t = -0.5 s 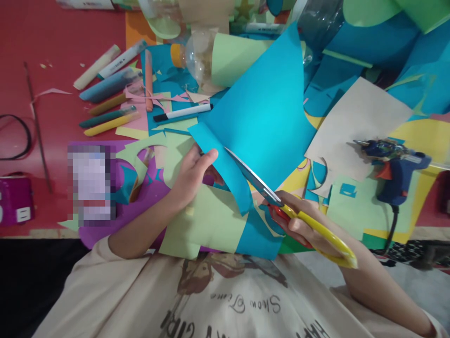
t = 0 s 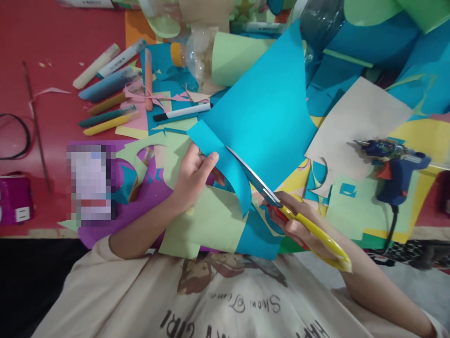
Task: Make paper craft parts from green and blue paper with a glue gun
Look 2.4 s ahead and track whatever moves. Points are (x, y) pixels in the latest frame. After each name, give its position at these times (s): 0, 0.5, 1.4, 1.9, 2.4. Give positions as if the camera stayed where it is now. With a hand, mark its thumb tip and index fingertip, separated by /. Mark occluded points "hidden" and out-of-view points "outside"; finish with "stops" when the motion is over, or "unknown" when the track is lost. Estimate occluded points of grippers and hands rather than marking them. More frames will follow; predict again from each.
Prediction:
scissors with red and yellow handles: (278, 204) (285, 207) (275, 200) (275, 199) (271, 197)
large blue paper sheet: (264, 117) (265, 118) (270, 123) stops
left hand: (221, 153)/(216, 142) (222, 153)/(217, 135) (229, 156)/(221, 131) (227, 158)/(221, 131) (227, 160)/(221, 130)
right hand: (286, 223)/(263, 209) (311, 235)/(271, 217) (288, 222)/(265, 211) (293, 223)/(266, 215) (284, 220)/(256, 207)

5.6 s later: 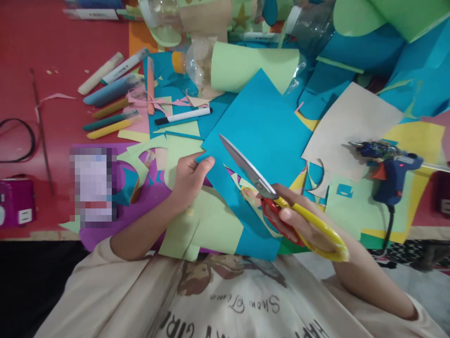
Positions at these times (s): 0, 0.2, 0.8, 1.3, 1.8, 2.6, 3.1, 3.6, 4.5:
scissors with red and yellow handles: (274, 194) (287, 175) (279, 143) (274, 131) stops
blue paper strip: (229, 192) (232, 193) (232, 186) (236, 174) (269, 155) (271, 156) (273, 159) (260, 162) (259, 156)
left hand: (214, 157)/(198, 175) (223, 162)/(203, 178) (231, 146)/(225, 157) (247, 131)/(229, 145) (228, 149)/(226, 147) (228, 150)/(234, 133) (238, 165)/(243, 151) (238, 155)/(237, 151) (236, 155)/(236, 147)
right hand: (276, 209)/(261, 206) (278, 188)/(279, 182) (285, 157)/(281, 139) (230, 179)/(254, 179) (261, 148)/(262, 164) (252, 148)/(252, 173) (246, 152)/(253, 176) (248, 159)/(246, 172) (249, 152)/(254, 168)

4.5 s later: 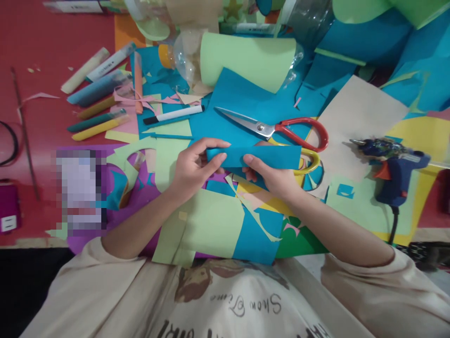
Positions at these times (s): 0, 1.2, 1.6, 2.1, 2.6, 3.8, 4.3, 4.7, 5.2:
left hand: (229, 156)/(229, 148) (228, 155)/(227, 148) (228, 156)/(227, 148) (229, 157)/(227, 148) (222, 145)/(217, 140) (221, 153)/(212, 173) (212, 153)/(206, 169) (215, 153)/(208, 172) (215, 152)/(204, 170)
right hand: (241, 153)/(249, 169) (241, 151)/(249, 172) (242, 152)/(250, 171) (241, 153)/(249, 171) (244, 150)/(249, 169) (247, 149)/(250, 167) (245, 152)/(251, 168) (250, 148)/(252, 168) (251, 148)/(253, 167)

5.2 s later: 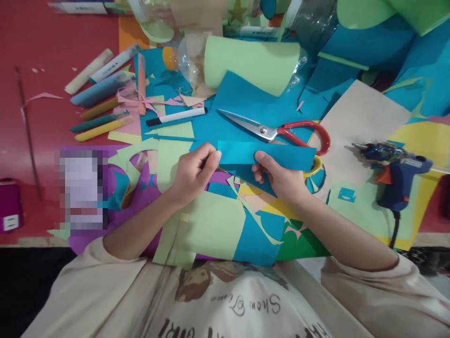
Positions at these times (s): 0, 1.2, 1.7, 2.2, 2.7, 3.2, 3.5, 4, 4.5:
blue paper strip: (262, 155) (257, 163) (242, 165) (233, 175) (233, 173) (236, 161) stops
left hand: (219, 154)/(207, 172) (223, 162)/(211, 182) (225, 163)/(214, 184) (237, 169)/(213, 185) (238, 173)/(222, 186) (229, 159)/(230, 149) (227, 158)/(232, 151) stops
right hand: (255, 151)/(255, 170) (248, 164)/(249, 163) (252, 165)/(246, 164) (248, 167)/(248, 167) (249, 164)/(252, 169) (252, 157)/(257, 164) (251, 157)/(258, 166) (255, 154)/(258, 165) (256, 153)/(259, 163)

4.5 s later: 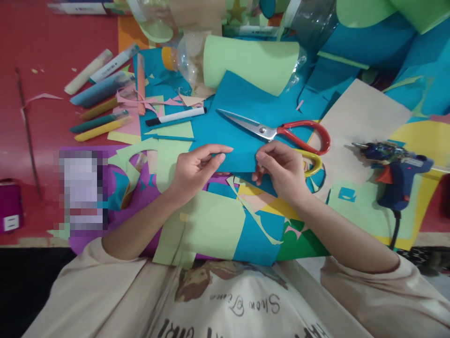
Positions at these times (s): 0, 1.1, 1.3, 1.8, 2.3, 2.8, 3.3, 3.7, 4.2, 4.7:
blue paper strip: (236, 161) (234, 158) (235, 159) (234, 157) (233, 156) (234, 157) (239, 167) (241, 164) (237, 173) (217, 171)
left hand: (226, 157)/(232, 152) (228, 158)/(232, 146) (227, 157)/(231, 145) (227, 154)/(229, 143) (226, 154)/(229, 143) (222, 152)/(229, 150) (236, 173)/(234, 157) (233, 177)/(215, 185) (239, 184)/(247, 174) (227, 163)/(238, 177)
right hand: (255, 153)/(258, 163) (250, 157)/(254, 168) (249, 156)/(255, 169) (247, 160)/(253, 160) (248, 160)/(248, 158) (250, 159)/(247, 140) (242, 171)/(242, 174) (249, 166)/(251, 167) (245, 172)/(247, 177) (280, 152)/(271, 139)

